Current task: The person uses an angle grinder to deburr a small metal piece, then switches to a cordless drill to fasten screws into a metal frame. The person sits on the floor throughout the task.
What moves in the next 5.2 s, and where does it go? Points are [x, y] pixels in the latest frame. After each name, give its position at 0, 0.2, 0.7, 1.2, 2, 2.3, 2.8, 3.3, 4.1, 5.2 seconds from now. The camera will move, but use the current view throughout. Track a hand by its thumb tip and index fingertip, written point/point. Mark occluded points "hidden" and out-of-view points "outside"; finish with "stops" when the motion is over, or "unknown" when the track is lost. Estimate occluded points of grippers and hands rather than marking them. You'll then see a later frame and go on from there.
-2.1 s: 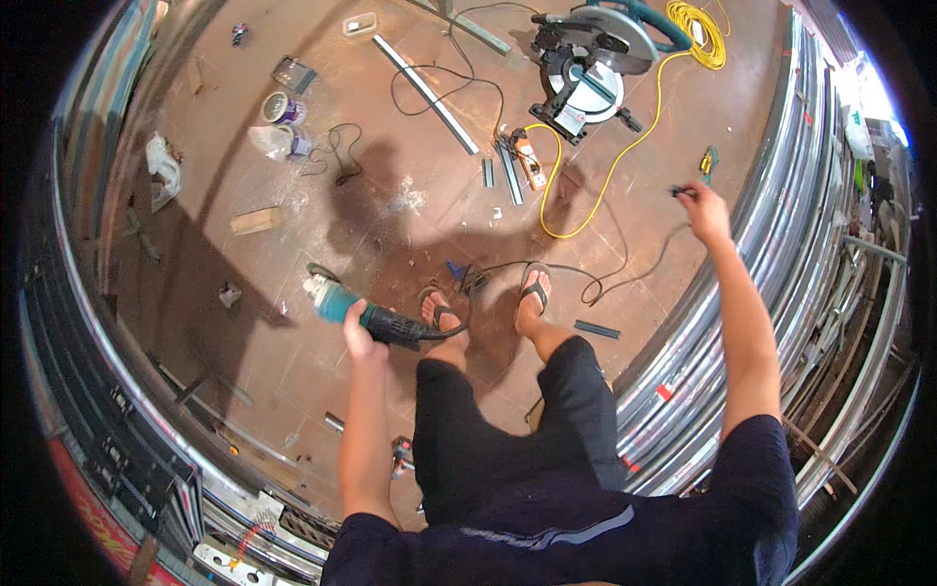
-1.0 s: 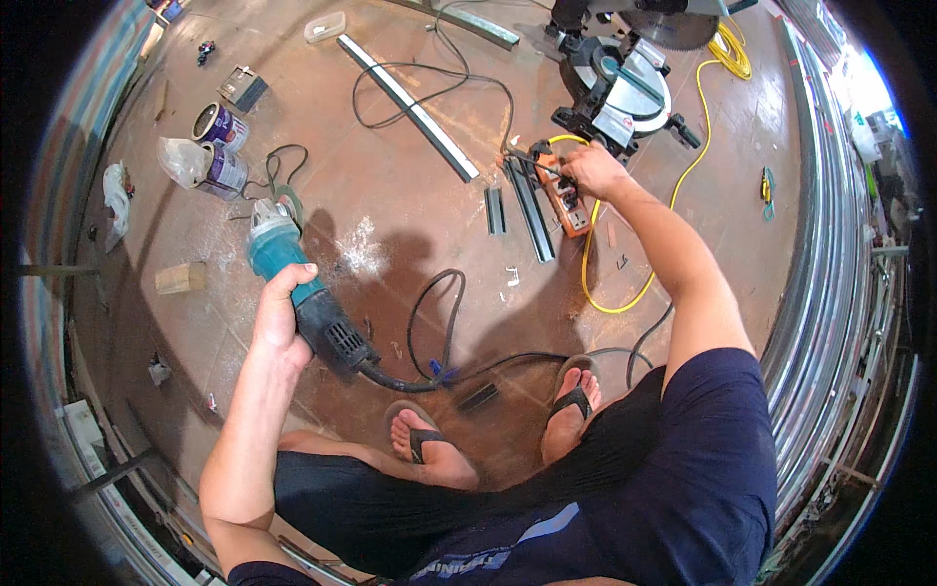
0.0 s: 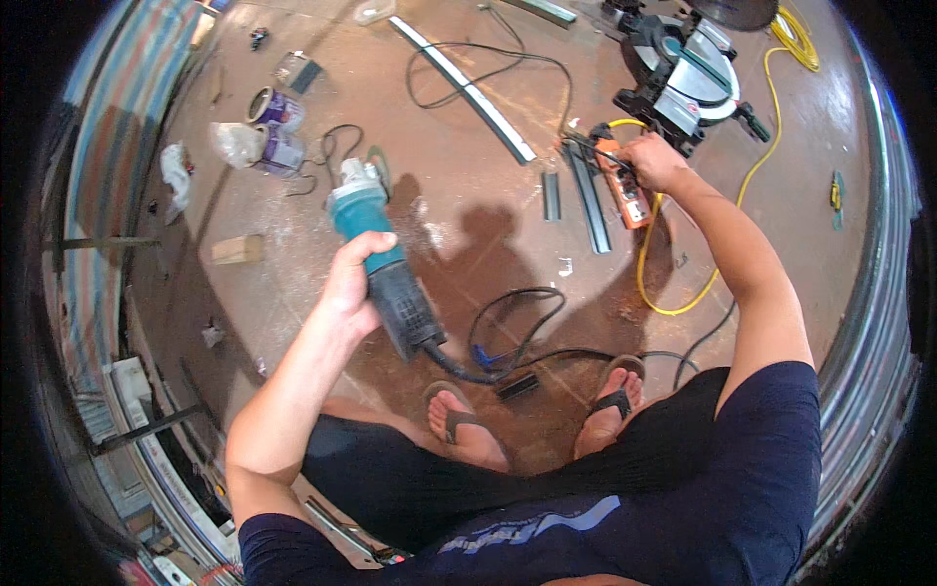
teal angle grinder: [381, 256] [373, 261] [386, 277] [410, 258] [396, 247] [402, 253] [385, 258] [336, 270] [334, 262] [371, 294]
metal drill bit: hidden hidden [401, 224] [496, 219] hidden hidden hidden [437, 280] [438, 288] [476, 209]
left hand: [385, 233]/[396, 243] [370, 243]/[389, 239] [387, 280]/[419, 250] [433, 267]/[425, 251] [311, 226]/[400, 215] [308, 223]/[400, 218] [395, 236]/[400, 230] [308, 220]/[332, 224] [319, 217]/[335, 221] [386, 291]/[385, 251]
right hand: [638, 171]/[625, 165] [644, 159]/[637, 155] [407, 217]/[402, 256] [473, 209]/[471, 220] [449, 341]/[453, 286] [456, 343]/[449, 273] [429, 364]/[435, 322] [436, 294]/[417, 308] [428, 320]/[415, 327] [475, 220]/[479, 219]

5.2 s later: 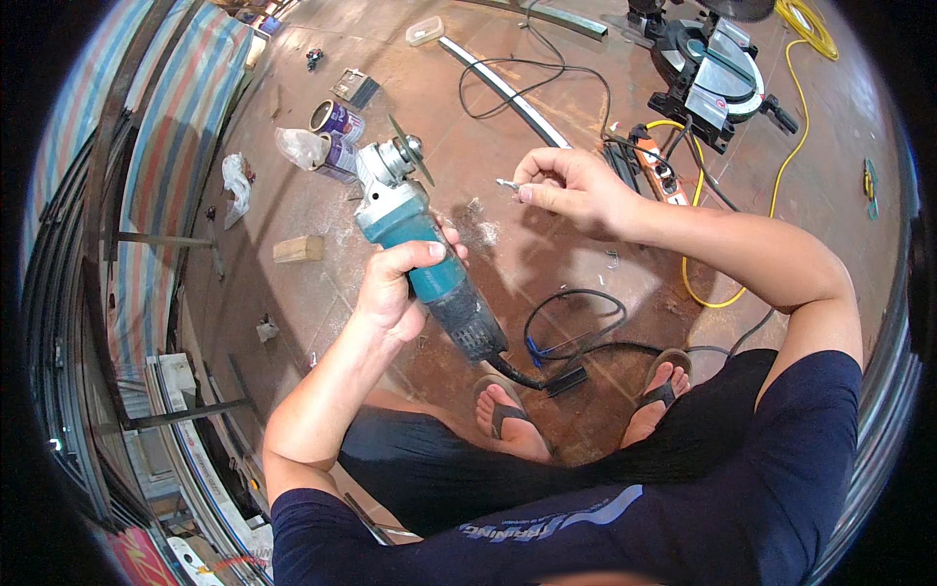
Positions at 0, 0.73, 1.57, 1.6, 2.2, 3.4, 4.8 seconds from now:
teal angle grinder: [425, 256] [443, 271] [453, 280] stops
metal drill bit: [518, 185] [511, 182] [502, 186] [501, 188] [498, 182] [498, 187] [494, 193]
left hand: [438, 250]/[438, 221] [459, 271]/[461, 240] [457, 276]/[465, 240] stops
right hand: [518, 193]/[522, 195] [514, 194]/[507, 186] [500, 193]/[492, 185] [498, 195]/[491, 187] [501, 187]/[493, 176] [499, 193]/[491, 183] [505, 198]/[494, 192]

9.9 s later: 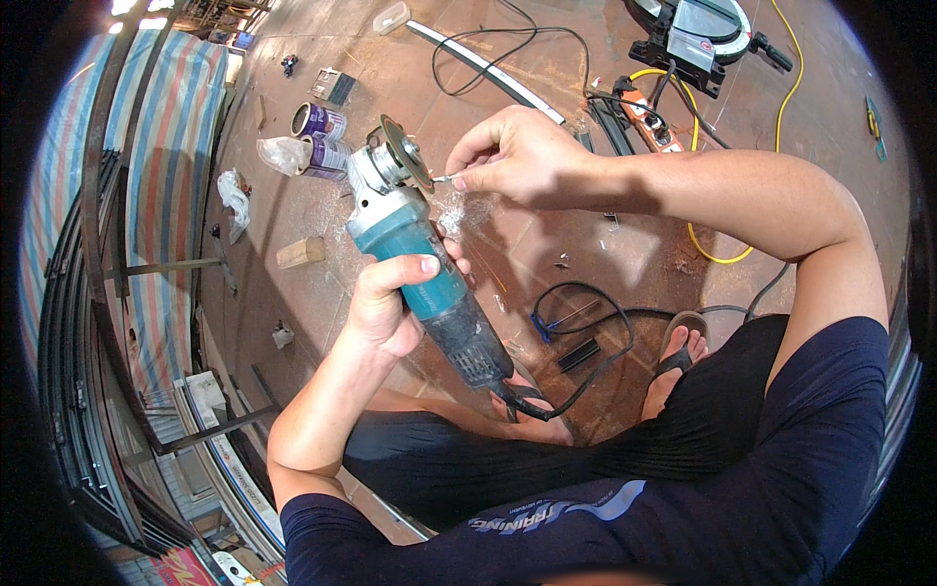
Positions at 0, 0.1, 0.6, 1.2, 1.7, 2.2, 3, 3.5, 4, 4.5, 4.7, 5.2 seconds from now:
teal angle grinder: [423, 270] [424, 269] [422, 269] [422, 271] [420, 270] [423, 272] [422, 273] [420, 271] [417, 269] [416, 268] [416, 268] [403, 254]
metal drill bit: [454, 177] [454, 177] [452, 182] [452, 184] [456, 172] [451, 180] [452, 181] [450, 184] [446, 182] [444, 180] [446, 180] [497, 146]
left hand: [429, 263]/[444, 234] [429, 262]/[446, 237] [426, 260]/[444, 236] [428, 263]/[445, 239] [423, 260]/[436, 233] [426, 265]/[438, 232] [425, 267]/[437, 233] [422, 266]/[436, 232] [420, 265]/[434, 230] [418, 262]/[432, 229] [417, 262]/[431, 229] [412, 240]/[417, 222]
right hand: [461, 182]/[458, 176] [462, 185]/[461, 177] [462, 188]/[460, 180] [461, 191]/[459, 182] [466, 179]/[464, 173] [460, 184]/[461, 177] [462, 189]/[462, 181] [458, 190]/[458, 182] [455, 187]/[454, 181] [455, 188]/[452, 180] [453, 188]/[452, 179] [478, 129]/[465, 134]

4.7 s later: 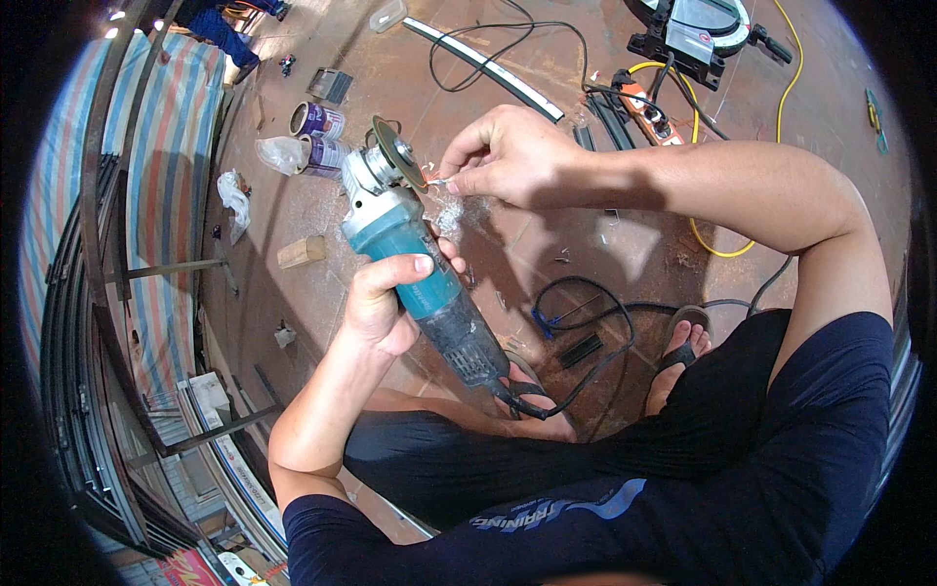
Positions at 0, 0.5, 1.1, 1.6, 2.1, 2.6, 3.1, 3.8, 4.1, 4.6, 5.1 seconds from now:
teal angle grinder: [420, 270] [407, 255] [417, 222] [455, 213] [452, 224] [464, 220] [466, 219] [460, 216] [423, 214] [417, 224] [420, 221]
metal drill bit: [448, 180] [499, 147] [521, 122] [582, 31] [585, 37] [580, 37] [568, 41] [576, 79] [527, 166] [515, 169] [515, 157]
left hand: [422, 263]/[435, 229] [416, 241]/[420, 223] [421, 205]/[432, 182] [465, 202]/[471, 184] [465, 215]/[472, 200] [480, 215]/[482, 193] [482, 212]/[485, 192] [463, 226]/[486, 178] [420, 247]/[463, 171] [425, 277]/[463, 185] [432, 280]/[484, 175]
right hand: [456, 188]/[455, 179] [481, 130]/[467, 135] [515, 112]/[505, 125] [590, 20]/[555, 23] [602, 8]/[563, 11] [590, 17]/[562, 21] [572, 26]/[555, 31] [574, 46]/[553, 55] [510, 126]/[500, 141] [493, 136]/[487, 151] [494, 135]/[487, 150]

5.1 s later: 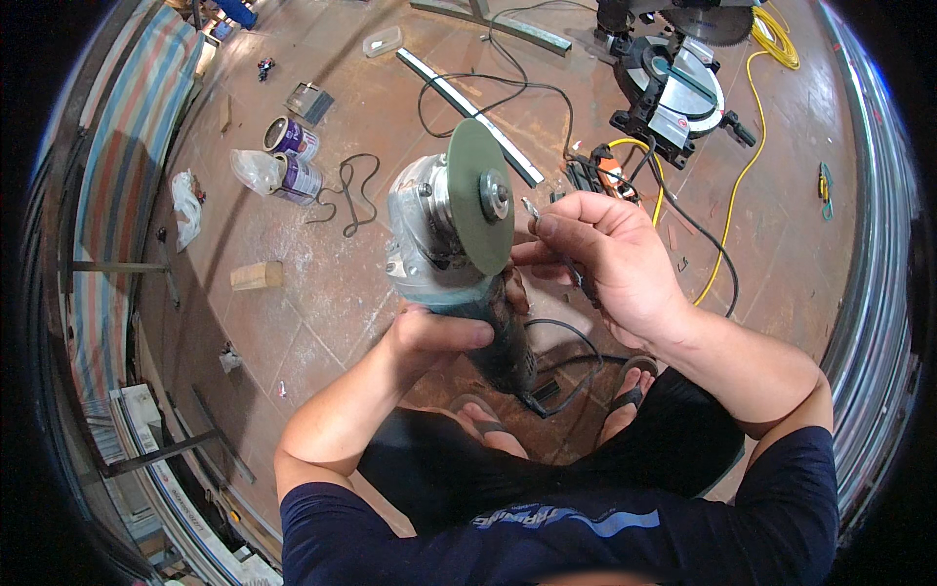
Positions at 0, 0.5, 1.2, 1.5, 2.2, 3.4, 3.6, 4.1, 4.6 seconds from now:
right hand: [542, 222]/[531, 231] [541, 219]/[528, 234] [539, 215]/[530, 227] [541, 216]/[529, 229] [538, 214]/[530, 227] [543, 220]/[533, 235] [548, 209]/[537, 224] stops

